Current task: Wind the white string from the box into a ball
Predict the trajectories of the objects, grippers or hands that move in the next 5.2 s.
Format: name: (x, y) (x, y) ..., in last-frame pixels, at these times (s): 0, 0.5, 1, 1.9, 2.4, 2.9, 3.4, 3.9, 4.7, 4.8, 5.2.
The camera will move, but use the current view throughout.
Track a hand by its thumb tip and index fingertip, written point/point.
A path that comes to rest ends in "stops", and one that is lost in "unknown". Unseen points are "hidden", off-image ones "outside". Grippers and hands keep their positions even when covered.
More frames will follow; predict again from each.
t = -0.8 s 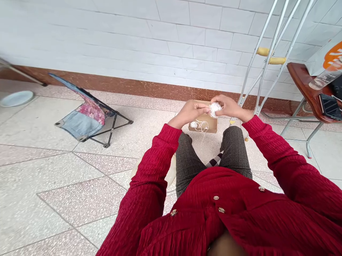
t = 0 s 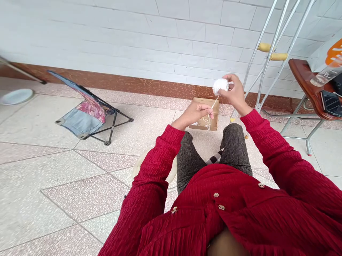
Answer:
large white string ball: (220, 87) (218, 115) (217, 92) (220, 95) (214, 117) (218, 99) (240, 70) (248, 68) (222, 101) (218, 106) (217, 103)
left hand: (213, 110)/(213, 117) (210, 111)/(209, 114) (208, 112)/(207, 118) (211, 114)/(210, 120) (207, 112)/(207, 117) (209, 112)/(211, 114) (201, 116)/(202, 116) (175, 118)/(173, 117) (211, 118)/(210, 125) (209, 114)/(208, 120) (209, 110)/(208, 117)
right hand: (216, 92)/(220, 81) (221, 115)/(214, 110) (219, 96)/(215, 83) (221, 98)/(218, 87) (216, 120)/(211, 114) (222, 103)/(215, 90) (242, 68)/(233, 64) (249, 66)/(243, 61) (219, 103)/(221, 97) (216, 110)/(217, 103) (219, 104)/(215, 97)

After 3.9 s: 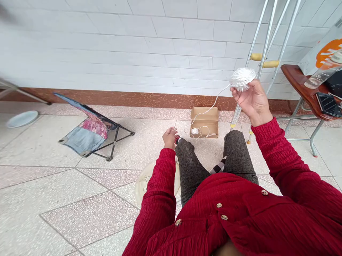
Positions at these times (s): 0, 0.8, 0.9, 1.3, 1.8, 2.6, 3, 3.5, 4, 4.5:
large white string ball: (243, 79) (221, 110) (218, 115) (216, 113) (213, 130) (214, 116) (213, 133) (218, 104) (210, 126) (214, 121)
left hand: (176, 130)/(174, 128) (212, 127)/(211, 134) (210, 124)/(209, 130) (209, 119)/(209, 126) unknown
right hand: (243, 77)/(237, 73) (218, 112)/(219, 105) (216, 119)/(216, 112) (218, 114)/(214, 107) (215, 130)/(211, 124) (214, 120)/(215, 111) (218, 134)/(211, 126) (216, 112)/(217, 101) (215, 130)/(209, 119) (213, 126)/(212, 116)

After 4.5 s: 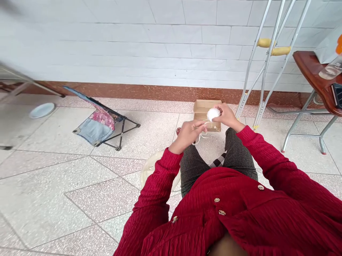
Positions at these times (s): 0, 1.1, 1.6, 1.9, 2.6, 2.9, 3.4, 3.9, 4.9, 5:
large white string ball: (213, 114) (211, 126) (214, 100) (216, 114) (216, 97) (210, 127) (214, 100) (213, 128) (215, 115) (215, 104)
left hand: (206, 125)/(206, 132) (204, 118)/(203, 126) (211, 123)/(212, 130) (209, 126)/(209, 132) (214, 130)/(212, 137) (205, 119)/(203, 127) (212, 128)/(210, 136) (206, 120)/(204, 128) (209, 119)/(208, 126) (211, 122)/(210, 129)
right hand: (212, 120)/(212, 109) (214, 128)/(211, 119) (216, 104)/(212, 94) (214, 119)/(213, 109) (214, 103)/(217, 94) (212, 129)/(210, 120) (213, 105)/(215, 97) (217, 131)/(210, 122) (220, 119)/(213, 107) (219, 108)/(215, 97)

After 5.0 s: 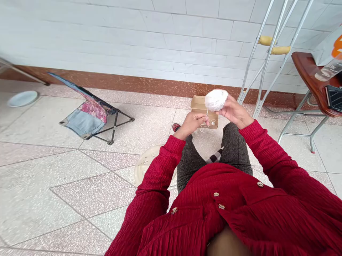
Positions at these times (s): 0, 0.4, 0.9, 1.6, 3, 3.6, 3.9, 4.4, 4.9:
large white string ball: (216, 100) (216, 94) (213, 123) (212, 113) (218, 93) (218, 108) (219, 101) (213, 118) (213, 117)
left hand: (210, 117)/(209, 125) (210, 122)/(211, 125) (206, 117)/(207, 119) (209, 122)/(206, 131) (214, 125)/(211, 133) (210, 120)/(209, 127) (211, 125)/(209, 133) (207, 113)/(206, 119) (211, 124)/(210, 132)
right hand: (220, 103)/(215, 92) (214, 100)/(216, 88) (218, 125)/(209, 116) (212, 118)/(209, 108) (217, 97)/(219, 90) (221, 111)/(215, 102) (216, 106)/(220, 97) (217, 121)/(210, 111) unknown

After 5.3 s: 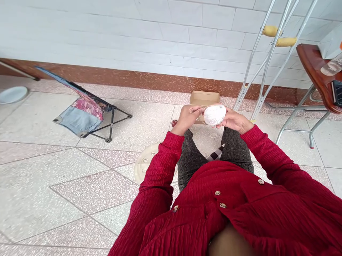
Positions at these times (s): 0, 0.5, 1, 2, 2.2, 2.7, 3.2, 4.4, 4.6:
large white string ball: (215, 114) (216, 111) (212, 117) (213, 129) (212, 129) (217, 116) (217, 117) (213, 132) (215, 130)
left hand: (206, 109)/(206, 115) (209, 117)/(208, 124) (207, 116)/(207, 123) (213, 118)/(213, 122) (211, 118)/(210, 122) (212, 131)/(210, 139) (211, 127)/(211, 134) (209, 127)/(208, 134) (209, 122)/(208, 129)
right hand: (219, 118)/(211, 107) (214, 116)/(216, 107) (216, 115)/(210, 111) (215, 136)/(211, 117) (216, 136)/(209, 118) (216, 122)/(216, 112) (222, 121)/(217, 110) (215, 134)/(212, 125) (219, 132)/(212, 124)

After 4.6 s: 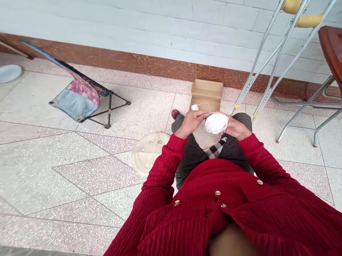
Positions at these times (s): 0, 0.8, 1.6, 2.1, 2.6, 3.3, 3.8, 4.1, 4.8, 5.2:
large white string ball: (216, 122) (216, 116) (216, 117) (214, 113) (215, 114) (219, 100) (217, 113) (216, 122) (220, 126) (216, 117)
left hand: (209, 114)/(208, 121) (208, 111)/(208, 116) (208, 110)/(206, 116) (209, 119)/(208, 125) (209, 111)/(208, 118) (212, 118)/(211, 126) (215, 132)/(213, 140) (213, 126)/(211, 130) (210, 124)/(214, 125) (206, 123)/(209, 127)
right hand: (220, 126)/(213, 116) (220, 118)/(213, 108) (221, 119)/(213, 110) (213, 118)/(213, 107) (220, 117)/(213, 108) (219, 104)/(221, 94) (216, 120)/(220, 109) (215, 128)/(215, 117) (225, 126)/(218, 123) (221, 117)/(213, 113)

